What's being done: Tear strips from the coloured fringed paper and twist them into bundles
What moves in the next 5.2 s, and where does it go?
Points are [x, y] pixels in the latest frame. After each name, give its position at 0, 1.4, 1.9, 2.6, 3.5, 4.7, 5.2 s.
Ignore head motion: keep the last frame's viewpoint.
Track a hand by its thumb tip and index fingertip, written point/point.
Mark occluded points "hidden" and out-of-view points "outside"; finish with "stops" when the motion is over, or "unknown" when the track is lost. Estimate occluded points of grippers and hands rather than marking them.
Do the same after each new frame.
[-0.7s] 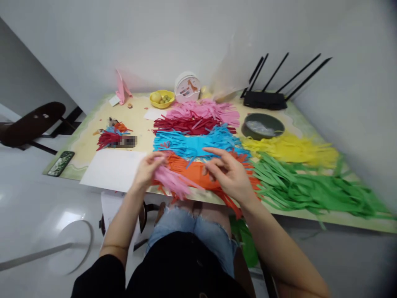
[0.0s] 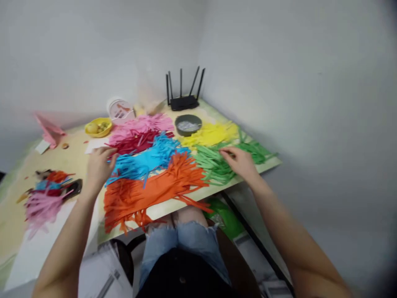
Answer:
yellow fringed paper sheet: [210, 135] [211, 130] [192, 121] [153, 169] [155, 163] [148, 181] [143, 190]
left hand: [117, 156]/[118, 153] [213, 129]/[208, 129] [177, 96]/[181, 102] [154, 151]/[153, 154] [136, 167]/[140, 169] [123, 191]/[138, 168] [117, 192]/[134, 174]
right hand: [221, 154]/[217, 154] [218, 140]/[216, 140] [213, 143]/[215, 140] [167, 156]/[163, 139] [173, 153]/[165, 152] [163, 177]/[150, 171] [160, 183]/[159, 182]

